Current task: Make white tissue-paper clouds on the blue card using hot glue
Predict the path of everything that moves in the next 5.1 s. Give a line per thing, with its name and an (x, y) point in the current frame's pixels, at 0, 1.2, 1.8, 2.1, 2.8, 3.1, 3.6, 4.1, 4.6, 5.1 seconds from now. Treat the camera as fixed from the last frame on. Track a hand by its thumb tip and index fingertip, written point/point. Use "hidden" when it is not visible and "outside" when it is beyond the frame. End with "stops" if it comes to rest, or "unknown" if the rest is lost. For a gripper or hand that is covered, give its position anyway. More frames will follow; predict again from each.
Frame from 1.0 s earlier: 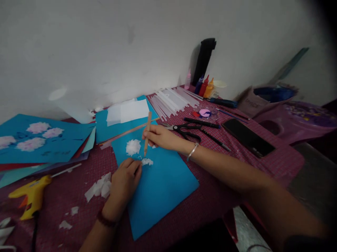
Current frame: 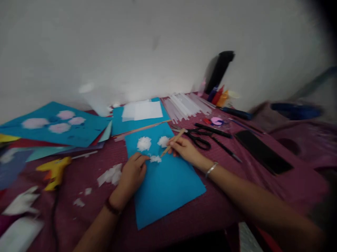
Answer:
wooden stick: (173, 143) (179, 144) (178, 143) (166, 153) (173, 152) (173, 150) (174, 149) (174, 147) (177, 146) (180, 143)
white tissue paper square: hidden (109, 159) (146, 155) (156, 163) (144, 156) (146, 159) (146, 162) (155, 168) (156, 159) (161, 158)
left hand: (144, 163)/(151, 159) (111, 162)/(107, 162) (150, 161)/(147, 156) (157, 169)/(157, 163) (141, 157)/(138, 157) (142, 157)/(141, 157) (145, 158)/(145, 156) (156, 164)/(155, 159) (155, 156)/(153, 155) (159, 157)/(156, 154)
right hand: (169, 143)/(169, 145) (175, 143)/(173, 146) (172, 145)/(168, 147) (162, 161)/(164, 159) (166, 152)/(164, 158) (167, 150)/(165, 155) (169, 149)/(166, 154) (169, 148)/(166, 152) (171, 146)/(169, 151) (173, 143)/(171, 148)

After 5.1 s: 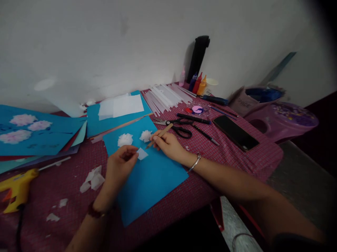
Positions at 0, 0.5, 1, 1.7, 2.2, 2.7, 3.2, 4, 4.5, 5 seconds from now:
wooden stick: (160, 136) (157, 141) (152, 147) (147, 151) (154, 144) (151, 145) (152, 144) (149, 145) (154, 141) (155, 142)
white tissue paper square: (142, 154) (139, 157) (139, 157) (136, 158) (136, 159) (136, 158) (137, 157) (137, 157) (133, 159) (133, 159)
left hand: (139, 154)/(137, 151) (138, 157)/(135, 152) (137, 156)/(134, 152) (130, 152)/(130, 151) (131, 162)/(133, 157) (132, 162)/(134, 158) (131, 159)/(137, 157) (131, 159)/(138, 157) (66, 184)/(68, 182) (76, 191)/(80, 191)
right hand: (153, 137)/(151, 142) (151, 142)/(148, 147) (146, 150)/(145, 157) (141, 154)/(141, 159) (148, 147)/(148, 155) (144, 147)/(143, 152) (146, 146)/(144, 151) (144, 146)/(142, 150) (147, 143)/(146, 145) (148, 144)/(147, 147)

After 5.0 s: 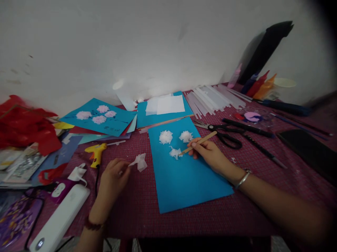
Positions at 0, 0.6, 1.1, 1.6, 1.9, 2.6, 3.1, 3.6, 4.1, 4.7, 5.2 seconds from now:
white tissue paper square: (133, 163) (175, 157) (174, 156) (178, 154) (178, 153) (179, 151) (177, 153) (176, 153) (182, 153) (178, 153) (176, 154)
left hand: (130, 166)/(131, 168) (178, 158)/(173, 163) (174, 154)/(170, 160) (175, 150)/(172, 157) (177, 151)/(172, 158) (178, 155)/(172, 156) (173, 150)/(168, 153) (176, 153)/(172, 157) (177, 153)/(174, 157) (172, 146)/(169, 145) (168, 147)/(166, 150)
right hand: (191, 143)/(189, 146) (190, 149)/(188, 149) (192, 145)/(192, 147) (191, 149)/(189, 152) (188, 150)/(186, 154) (191, 147)/(188, 150) (190, 149)/(187, 153) (189, 148)/(187, 151) (195, 147)/(191, 151) (187, 151)/(184, 155) (190, 147)/(188, 151)

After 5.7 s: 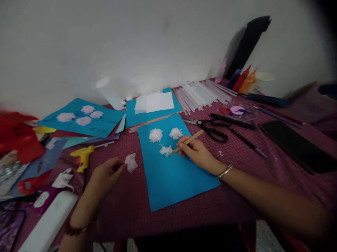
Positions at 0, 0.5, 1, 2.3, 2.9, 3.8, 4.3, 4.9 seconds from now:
wooden stick: (187, 142) (186, 143) (185, 144) (181, 147) (184, 144) (182, 143) (183, 145) (184, 142)
white tissue paper square: hidden (127, 162) (142, 142) (154, 151) stops
left hand: (125, 165)/(124, 168) (126, 168)/(127, 172) (143, 143)/(138, 147) (154, 149)/(155, 153) stops
right hand: (179, 144)/(180, 149) (178, 144)/(179, 148) (178, 146)/(177, 148) (175, 150)/(172, 153) (176, 146)/(176, 149) (176, 144)/(175, 146) (175, 146)/(174, 150) (176, 143)/(175, 145)

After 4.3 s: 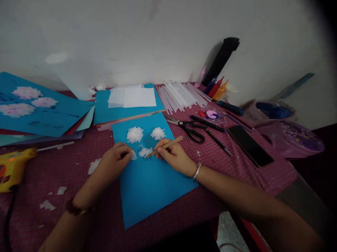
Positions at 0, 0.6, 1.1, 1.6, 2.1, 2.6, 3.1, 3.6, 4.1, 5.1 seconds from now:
wooden stick: (165, 146) (167, 143) (167, 149) (171, 145) (167, 144) (170, 142) (164, 149) (174, 139) (169, 145) (168, 147)
white tissue paper square: (133, 155) (133, 156) (133, 154) (132, 154) (142, 154) (147, 154) stops
left hand: (133, 152)/(132, 158) (133, 152)/(133, 157) (132, 152)/(132, 157) (132, 152)/(132, 157) (140, 155)/(140, 151) (144, 153)/(143, 155) (142, 149)/(138, 147) (140, 154)/(138, 153) (143, 155)/(144, 158) (144, 155)/(146, 157)
right hand: (157, 148)/(156, 152) (158, 144)/(157, 146) (159, 152)/(158, 159) (163, 146)/(161, 149) (159, 145)/(156, 148) (162, 143)/(161, 145) (157, 151)/(154, 158) (165, 140)/(164, 144) (159, 147)/(160, 151) (160, 148)/(159, 152)

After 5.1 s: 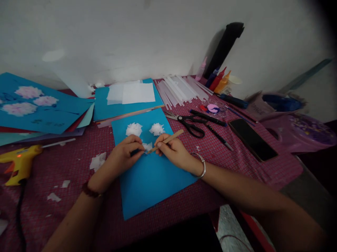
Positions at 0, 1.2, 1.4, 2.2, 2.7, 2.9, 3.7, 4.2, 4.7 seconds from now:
wooden stick: (165, 142) (168, 136) (168, 137) (167, 138) (171, 135) (168, 137) (169, 136) (172, 137) (166, 142)
white tissue paper square: hidden hidden (93, 164) (87, 161) (132, 143) (138, 144) (146, 156) (148, 151) (147, 149)
left hand: (143, 151)/(145, 153) (76, 153)/(77, 153) (88, 170)/(91, 172) (84, 163)/(86, 165) (130, 144)/(129, 143) (137, 144)/(137, 145) (143, 153)/(140, 157) (145, 151)/(143, 152) (142, 143)/(142, 143)
right hand: (157, 143)/(157, 147) (160, 136)/(161, 140) (160, 137)/(160, 141) (159, 139)/(160, 142) (162, 137)/(162, 140) (160, 139)/(161, 143) (161, 137)/(161, 141) (163, 138)/(163, 142) (158, 144)/(156, 151)

